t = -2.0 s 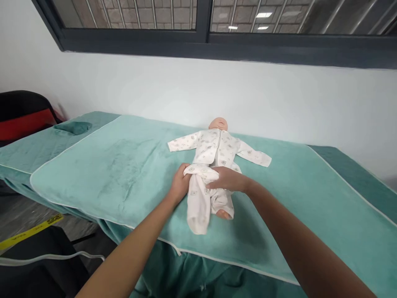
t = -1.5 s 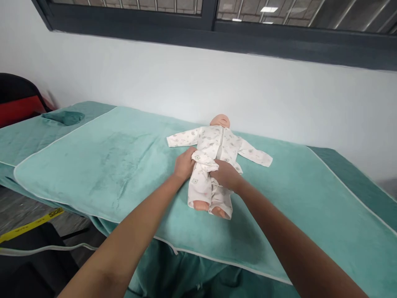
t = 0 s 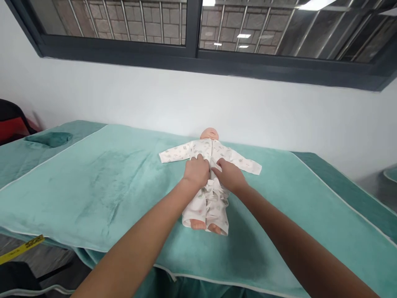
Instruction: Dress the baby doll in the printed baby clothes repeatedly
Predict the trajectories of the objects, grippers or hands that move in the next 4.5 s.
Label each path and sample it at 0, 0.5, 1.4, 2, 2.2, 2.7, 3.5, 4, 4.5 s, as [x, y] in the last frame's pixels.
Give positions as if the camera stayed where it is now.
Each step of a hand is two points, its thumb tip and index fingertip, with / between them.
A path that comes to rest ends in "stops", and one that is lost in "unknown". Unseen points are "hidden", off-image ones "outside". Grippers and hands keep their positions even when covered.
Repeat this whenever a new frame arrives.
printed baby pants: [206, 207] [206, 207] [205, 197] [206, 193] [206, 190] [207, 182] stops
left hand: [207, 173]/[205, 168] [168, 166]/[168, 164] [194, 175]/[194, 181] [199, 164]/[200, 166] [197, 153]/[198, 155] [198, 155]/[195, 159] [193, 163]/[195, 161] [194, 158]/[190, 161] [194, 152]/[189, 156]
right hand: [215, 168]/[218, 169] [256, 174]/[261, 179] [227, 179]/[225, 178] [218, 167]/[217, 155] [222, 160]/[217, 154] [221, 154]/[224, 158] [225, 164]/[224, 164] [222, 160]/[227, 158] [222, 162]/[225, 156]

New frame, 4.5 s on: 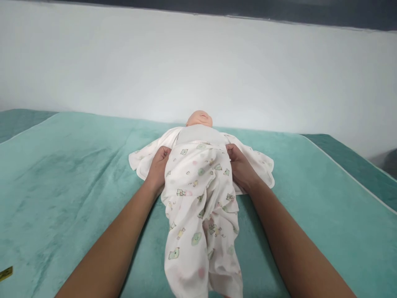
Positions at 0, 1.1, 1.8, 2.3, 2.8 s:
printed baby pants: [201, 207] [203, 200] [205, 198] [203, 197] [202, 200]
left hand: [178, 153]/[171, 158] [178, 138]/[174, 142] [192, 141]/[180, 148] [178, 137]/[179, 137] [174, 150]/[180, 148]
right hand: [221, 164]/[225, 155] [218, 140]/[219, 147] [204, 134]/[204, 136] [209, 136]/[209, 136] [218, 148]/[216, 151]

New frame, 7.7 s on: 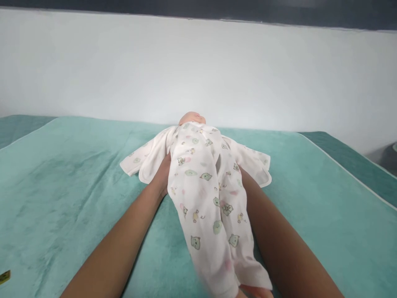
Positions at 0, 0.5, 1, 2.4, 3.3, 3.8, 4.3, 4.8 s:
printed baby pants: hidden [206, 195] [205, 194] [203, 194] [198, 195] [197, 207] [200, 203] [201, 215]
baby doll: hidden [201, 157] [200, 159] [197, 166] [197, 172] stops

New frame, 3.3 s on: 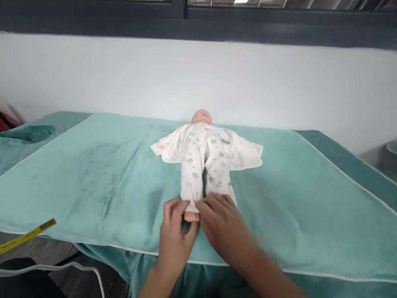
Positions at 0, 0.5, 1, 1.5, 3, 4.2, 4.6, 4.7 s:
printed baby pants: [205, 163] [204, 171] [206, 169] [206, 174] stops
left hand: [191, 217]/[191, 203] [175, 227]/[176, 224] [224, 220]/[229, 212] [206, 228]/[213, 226] [179, 166]/[184, 158] [190, 164]/[197, 165] [187, 167]/[190, 167] [185, 166]/[188, 168]
right hand: [202, 214]/[199, 219] [214, 229]/[207, 222] [235, 218]/[229, 215] [236, 234]/[234, 239] [187, 138]/[188, 143] [210, 168]/[208, 166] [210, 175]/[207, 171] [212, 172]/[208, 168]

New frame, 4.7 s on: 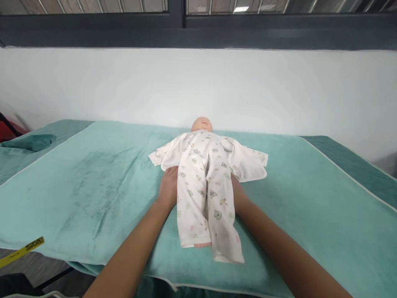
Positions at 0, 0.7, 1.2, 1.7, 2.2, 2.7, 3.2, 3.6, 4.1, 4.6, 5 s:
printed baby pants: [206, 187] [207, 211] stops
printed baby shirt: [207, 154] [207, 157] [206, 156] [203, 156] [207, 158] [206, 159] stops
left hand: [184, 178]/[187, 180] [169, 180]/[174, 179] [162, 167]/[161, 170] [150, 153]/[147, 153] [201, 180]/[205, 181] [184, 187]/[188, 187] [203, 139]/[208, 142] [195, 132]/[198, 132] [202, 131]/[203, 132] [203, 128]/[204, 129] [204, 128]/[204, 129]
right hand: [212, 185]/[208, 180] [254, 191]/[244, 184] [245, 148]/[246, 151] [220, 176]/[215, 171] [233, 189]/[229, 195] [219, 190]/[220, 194] [205, 137]/[211, 141] [211, 130]/[212, 136] [210, 129]/[209, 134] [209, 127]/[208, 130] [207, 129]/[206, 131]

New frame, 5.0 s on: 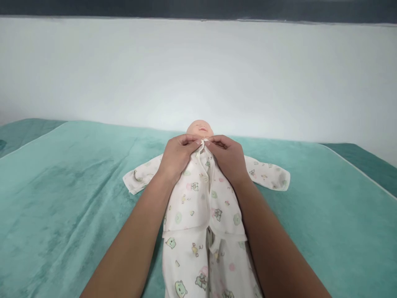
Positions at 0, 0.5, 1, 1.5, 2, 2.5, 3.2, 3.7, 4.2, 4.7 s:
left hand: [204, 142]/[203, 142] [205, 142]/[204, 143] [202, 140]/[202, 142] [197, 147]/[201, 140] [201, 148]/[200, 139] [202, 148]/[202, 141] [197, 146]/[200, 144] [199, 159]/[204, 159] [201, 162]/[203, 163] [209, 159]/[210, 161]
right hand: [209, 143]/[206, 145] [208, 143]/[205, 143] [203, 149]/[196, 146] [202, 153]/[203, 144] [201, 152]/[204, 143] [207, 147]/[204, 146] [211, 148]/[203, 145] [207, 161]/[212, 166] [207, 167]/[212, 171] [218, 161]/[218, 168]

